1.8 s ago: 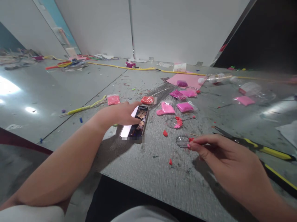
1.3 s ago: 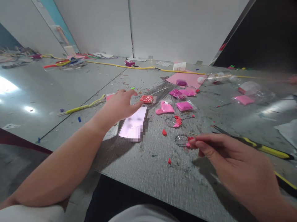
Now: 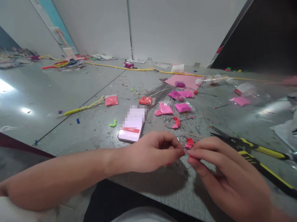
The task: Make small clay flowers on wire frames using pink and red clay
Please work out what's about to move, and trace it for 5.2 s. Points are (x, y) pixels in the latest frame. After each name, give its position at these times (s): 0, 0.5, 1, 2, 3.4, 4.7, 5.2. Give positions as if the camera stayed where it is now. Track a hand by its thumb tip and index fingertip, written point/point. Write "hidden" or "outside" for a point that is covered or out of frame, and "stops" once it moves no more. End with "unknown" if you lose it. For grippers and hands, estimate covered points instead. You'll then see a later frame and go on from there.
red clay petal: (187, 152) (182, 152) (180, 156) (184, 161) (180, 154) (201, 170) (210, 163)
left hand: (188, 152)/(180, 156) (186, 157)/(177, 162) (179, 160)/(176, 163) (186, 162)/(184, 167) (185, 156)/(179, 162) (187, 160)/(181, 165) (165, 156)/(175, 164)
right hand: (193, 158)/(189, 158) (189, 157)/(180, 153) (191, 160)/(179, 158) (187, 165)/(188, 160) (189, 158)/(178, 155) (192, 166)/(195, 169) (204, 160)/(203, 164)

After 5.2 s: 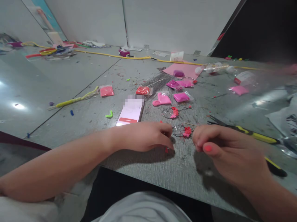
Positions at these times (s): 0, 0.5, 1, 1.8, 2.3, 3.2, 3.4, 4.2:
small red clay rosebud: (167, 150) (175, 149) (191, 144) (192, 144) (194, 148) (196, 152) (197, 153) (199, 161)
red clay petal: (208, 148) (231, 141) (218, 162) (201, 152) (200, 156) (200, 155) (200, 156) hidden
left hand: (163, 144)/(173, 152) (175, 147)/(177, 152) (192, 148)/(197, 150) (194, 153)/(198, 148) (196, 158)/(200, 154) (197, 164)/(201, 159) (197, 164)/(203, 162) (201, 167)/(205, 171)
right hand: (202, 146)/(201, 149) (222, 143)/(211, 149) (209, 156)/(203, 149) (200, 149)/(194, 151) (202, 152)/(196, 155) (200, 153)/(196, 157) (200, 153)/(198, 159) (200, 159)/(205, 173)

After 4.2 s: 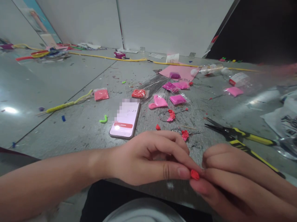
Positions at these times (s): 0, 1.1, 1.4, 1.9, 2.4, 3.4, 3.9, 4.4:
small red clay rosebud: (195, 175) (166, 156) (161, 152) (161, 152) (161, 152) (161, 152) hidden hidden
small red clay lump: (158, 128) (158, 128) (158, 128) (173, 132) hidden hidden hidden hidden
left hand: (198, 183)/(203, 186) (164, 148)/(171, 150) (155, 128)/(164, 125) (176, 135)/(179, 135) (183, 147)/(183, 148) (165, 125)/(166, 126) (184, 148)/(178, 155) (178, 154)/(173, 155)
right hand: (196, 170)/(203, 186) (204, 155)/(212, 172) (202, 154)/(212, 169) (190, 140)/(186, 135) (183, 147)/(180, 147) (188, 138)/(189, 135) (182, 150)/(174, 142) (177, 151)/(174, 141)

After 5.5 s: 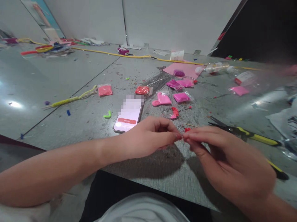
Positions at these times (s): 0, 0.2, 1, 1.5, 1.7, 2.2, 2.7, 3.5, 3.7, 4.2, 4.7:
red clay petal: (183, 137) (183, 140) (183, 153) (189, 150) (194, 144) hidden hidden (185, 156) (185, 151) hidden hidden
left hand: (186, 136)/(178, 142) (187, 139)/(179, 145) (189, 154)/(182, 154) (189, 149)/(183, 151) (188, 140)/(180, 145) (184, 137)/(177, 143) (188, 152)/(182, 156) (182, 155)/(178, 159) (180, 151)/(180, 155) (179, 147)/(176, 150) (183, 148)/(176, 150)
right hand: (192, 142)/(187, 139) (189, 146)/(187, 147) (188, 153)/(187, 157) (183, 152)/(189, 143) (186, 144)/(188, 137) (189, 145)/(191, 143) (185, 152)/(180, 147) (183, 153)/(184, 143) (182, 151)/(182, 139) (192, 142)/(182, 139) (188, 148)/(192, 148)

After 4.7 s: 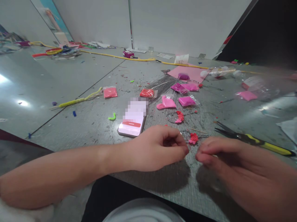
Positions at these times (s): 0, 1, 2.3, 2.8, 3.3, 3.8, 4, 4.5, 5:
small red clay rosebud: hidden hidden hidden hidden hidden hidden hidden (168, 151) (172, 155)
red clay petal: hidden hidden (187, 156) (189, 155) (189, 160) (192, 159) (208, 160) (225, 165) (225, 156)
left hand: (191, 155)/(184, 157) (194, 151)/(187, 156) (189, 161)/(187, 160) (191, 160)/(187, 158) (190, 165)/(186, 162) (189, 158)/(188, 162) (189, 145)/(189, 149) (167, 143)/(173, 149) (173, 150)/(176, 158)
right hand: (198, 156)/(202, 155) (195, 153)/(184, 142) (191, 158)/(189, 160) (195, 157)/(190, 158) (194, 158)/(190, 163) (189, 158)/(195, 154) (196, 155)/(201, 155) (213, 159)/(212, 163) (213, 152)/(213, 161)

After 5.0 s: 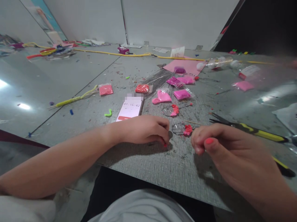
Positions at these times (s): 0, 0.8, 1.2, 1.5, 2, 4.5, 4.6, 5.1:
small red clay rosebud: (166, 146) (191, 146) (192, 147) (192, 150) (191, 145) (189, 162) (176, 153) (166, 138)
red clay petal: (209, 141) (202, 155) (198, 153) (198, 153) (203, 156) hidden hidden hidden
left hand: (166, 141)/(169, 148) (193, 150)/(196, 144) (193, 151)/(199, 144) (192, 153)/(201, 145) (190, 146)/(197, 145) (190, 167)/(199, 171) (179, 153)/(180, 156) (159, 125)/(165, 125)
right hand: (198, 137)/(200, 147) (203, 152)/(193, 143) (204, 152)/(196, 146) (201, 151)/(192, 144) (204, 148)/(195, 146) (218, 185)/(227, 168) (230, 176)/(229, 161) (213, 146)/(217, 154)

